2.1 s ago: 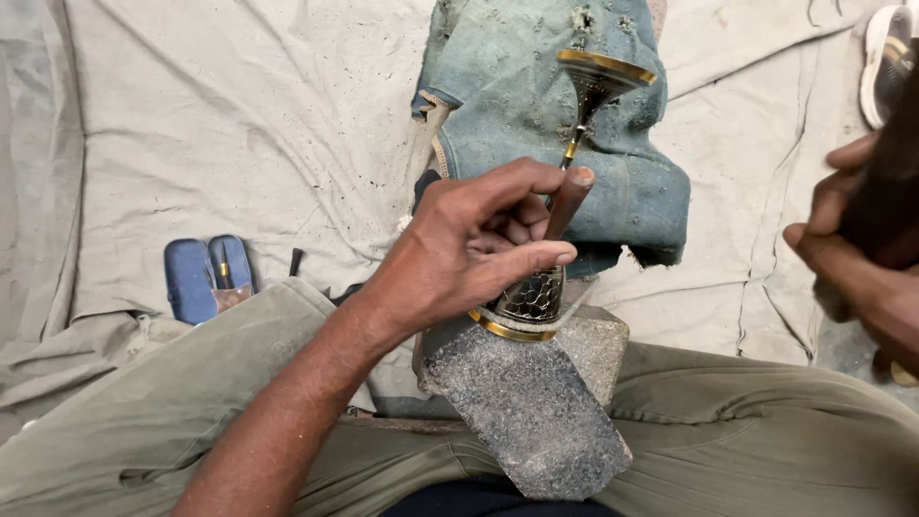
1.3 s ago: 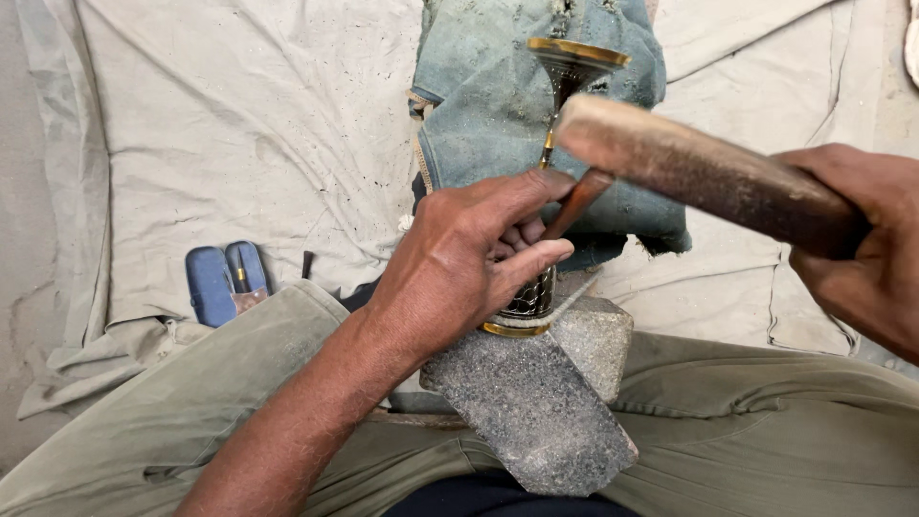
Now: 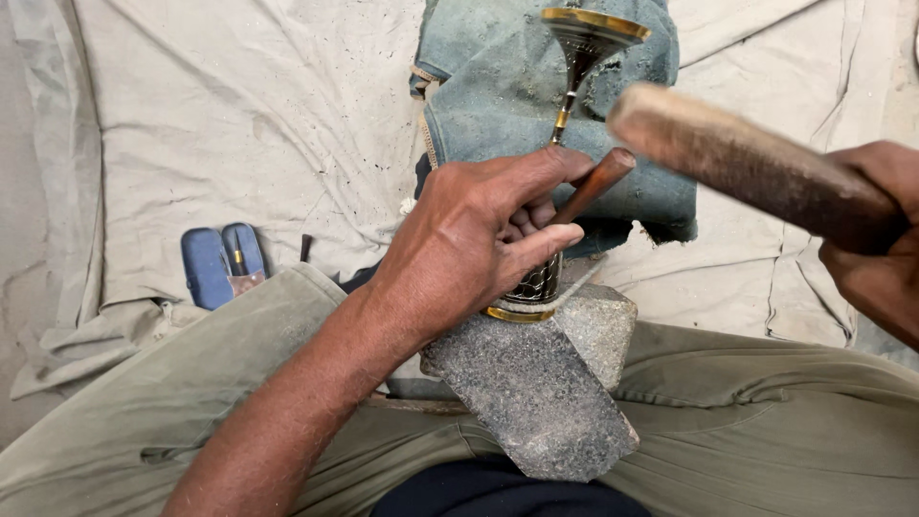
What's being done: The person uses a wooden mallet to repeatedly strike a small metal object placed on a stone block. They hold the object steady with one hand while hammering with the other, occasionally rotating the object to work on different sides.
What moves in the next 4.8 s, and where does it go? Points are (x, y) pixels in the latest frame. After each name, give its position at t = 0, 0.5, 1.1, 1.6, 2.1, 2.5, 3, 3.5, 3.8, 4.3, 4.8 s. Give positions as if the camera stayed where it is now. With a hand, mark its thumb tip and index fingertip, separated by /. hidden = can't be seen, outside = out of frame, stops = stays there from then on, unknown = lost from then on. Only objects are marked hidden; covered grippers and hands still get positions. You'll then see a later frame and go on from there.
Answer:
wooden mallet stick: (761, 169) (866, 169) (853, 285) (884, 269) (764, 227) (883, 211) (885, 277) (897, 226) (852, 210) (899, 220) (864, 205)
small brown chisel: (592, 188) (538, 204) (531, 225) (547, 253) (579, 266) (582, 273) (583, 274) (576, 272) (577, 278) (571, 272) (581, 267)
left hand: (569, 245)/(591, 169) (550, 252)/(551, 167) (542, 276)/(544, 203) (549, 299)/(553, 234) (557, 307)/(575, 238) (555, 312)/(573, 252) (552, 313)/(573, 253) (553, 313)/(573, 249) (553, 315)/(576, 252) (554, 310)/(574, 247) (557, 307)/(575, 244)
right hand: (808, 228)/(807, 221) (786, 235)/(803, 182) (789, 265)/(839, 200) (788, 284)/(827, 278) (798, 295)/(799, 248) (802, 306)/(802, 260) (812, 301)/(814, 283) (789, 285)/(793, 276) (824, 298)/(819, 279) (851, 293)/(844, 271) (826, 306)/(817, 282)

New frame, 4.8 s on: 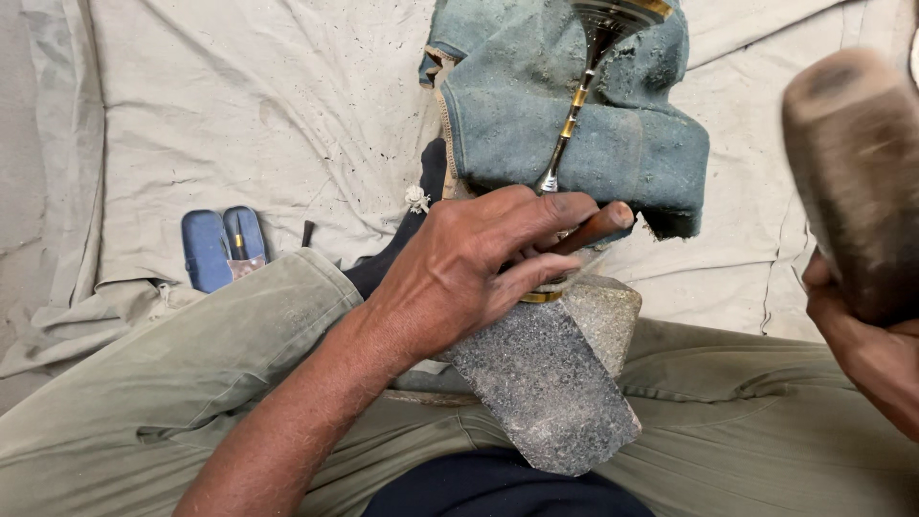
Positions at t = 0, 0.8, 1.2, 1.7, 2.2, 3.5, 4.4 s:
wooden mallet stick: (862, 194) (859, 307) (875, 331) (809, 79) (784, 119) (796, 135) (788, 176)
small brown chisel: (592, 231) (517, 184) (533, 177) (561, 171) (561, 176) (580, 175) (585, 169)
left hand: (567, 272)/(587, 207) (544, 238)/(534, 147) (544, 229)/(540, 159) (557, 230)/(564, 144) (556, 235)/(564, 148) (573, 232)/(583, 151) (568, 226)/(589, 149)
right hand: (823, 293)/(814, 270) (876, 264)/(872, 245) (819, 261)/(861, 229) (849, 204)/(846, 152) (848, 209)/(844, 164) (852, 234)/(858, 192) (844, 254)/(845, 223)

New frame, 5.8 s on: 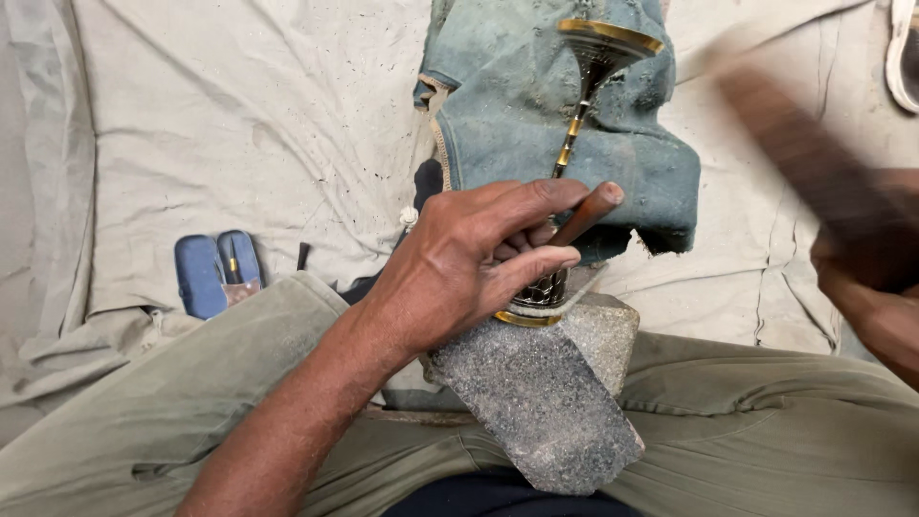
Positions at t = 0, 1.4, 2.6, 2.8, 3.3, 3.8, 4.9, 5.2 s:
wooden mallet stick: (811, 165) (888, 107) (814, 137) (902, 125) outside (814, 166) (908, 97) (786, 174)
small brown chisel: (584, 217) (579, 202) (583, 191) (583, 192) (584, 192) (583, 192) (592, 186) (597, 191)
left hand: (567, 268)/(585, 196) (565, 261)/(578, 180) (566, 250)/(581, 171) (566, 249)/(582, 168) (568, 249)/(587, 168) (568, 246)/(581, 169) (573, 246)/(600, 167) (578, 249)/(604, 170)
right hand: (848, 256)/(849, 241) (845, 239)/(860, 228) (843, 243)/(850, 231) (832, 242)/(841, 232) (850, 239)/(851, 235) (848, 234)/(851, 228) (852, 234)/(862, 194) (855, 240)/(866, 190)

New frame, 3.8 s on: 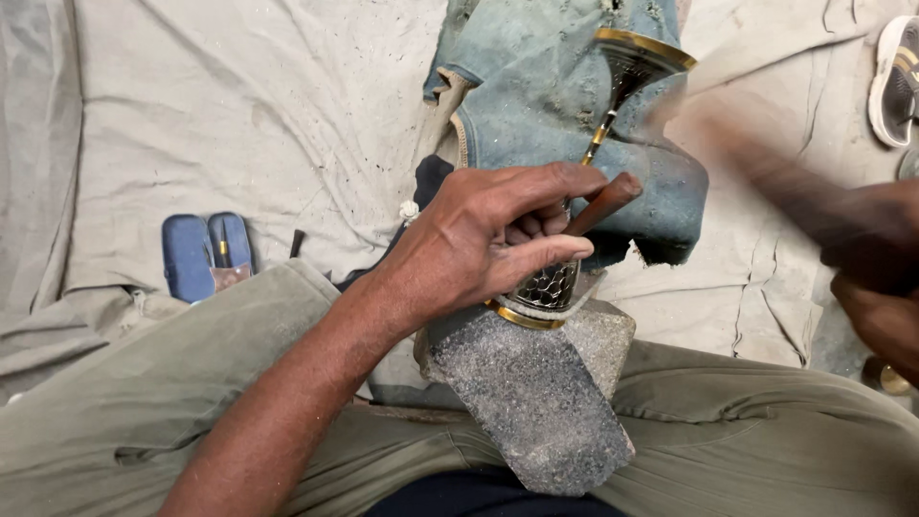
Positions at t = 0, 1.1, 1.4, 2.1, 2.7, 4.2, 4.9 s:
wooden mallet stick: (804, 194) (901, 138) (782, 201) (892, 260) (900, 246) (877, 152) (831, 197)
small brown chisel: (602, 207) (611, 202) (615, 207) (612, 204) (593, 183) (608, 198) (609, 201)
left hand: (582, 258)/(602, 184) (587, 259)/(621, 183) (592, 261)/(625, 187) (589, 260)/(622, 184) (588, 237)/(603, 167) (587, 252)/(616, 181) (588, 255)/(616, 177)
right hand: (830, 261)/(833, 255) (838, 262)/(851, 225) (841, 269)/(856, 222) (832, 272)/(845, 231) (825, 251)/(849, 219) (819, 261)/(836, 244) (827, 268)/(834, 265)

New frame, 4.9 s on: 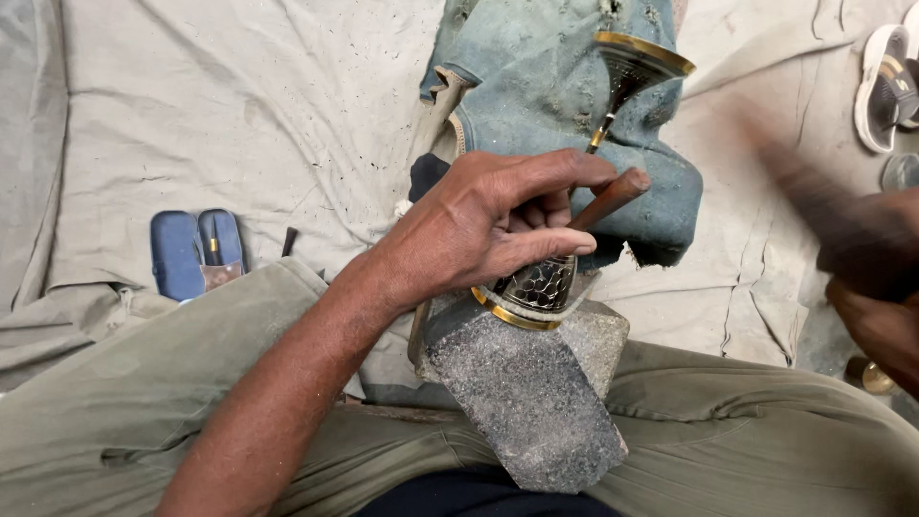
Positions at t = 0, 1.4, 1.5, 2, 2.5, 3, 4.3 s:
wooden mallet stick: (818, 201) (868, 258) (855, 181) (593, 241) (729, 229) (764, 273) (758, 395)
small brown chisel: (606, 203) (496, 166) (447, 216) (495, 261) (516, 383) (562, 326) (659, 327)
black and gold engraved metal goblet: (589, 154) (589, 154) (589, 154) (570, 281) (597, 224) (563, 215) (563, 215)
left hand: (584, 255)/(613, 178) (511, 216)/(496, 141) (475, 243)/(480, 209) (549, 354)/(502, 240) (530, 358)/(549, 349) (574, 354)/(582, 312) (627, 348)/(686, 311)
right hand: (813, 270)/(820, 268) (807, 244)/(850, 195) (756, 265)/(778, 222) (609, 342)/(586, 285) (682, 270)/(683, 246) (721, 299)/(729, 263) (669, 478)/(692, 445)

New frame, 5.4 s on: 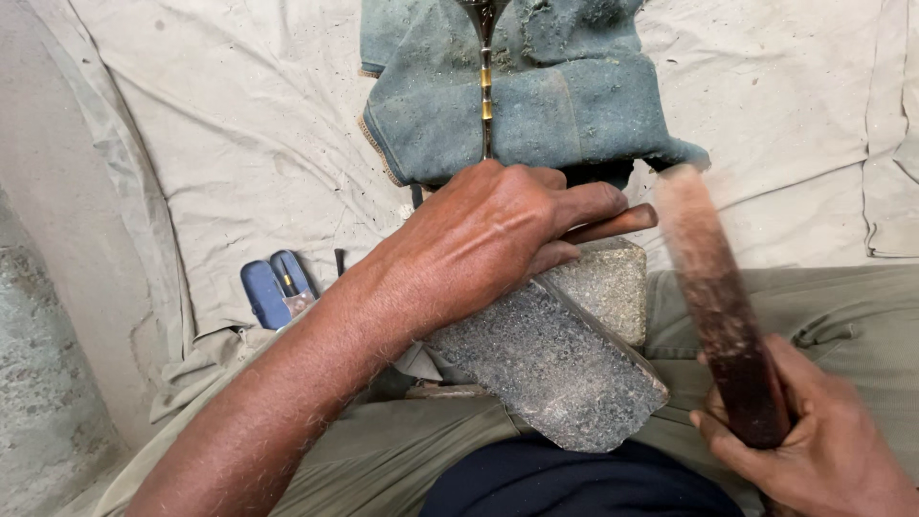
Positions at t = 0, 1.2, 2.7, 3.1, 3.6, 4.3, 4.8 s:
wooden mallet stick: (722, 309) (841, 182) outside outside outside outside outside
small brown chisel: (610, 225) (439, 175) (421, 177) (420, 180) (421, 183) (412, 127) (426, 116)
left hand: (570, 257)/(615, 199) (466, 223)/(445, 138) (454, 216)/(404, 154) (452, 215)/(398, 161) (455, 222)/(407, 159) (455, 157)/(416, 128) (466, 157)/(417, 106)
right hand: (703, 419)/(724, 356) (773, 308)/(794, 262) outside outside (848, 9)/outside outside outside

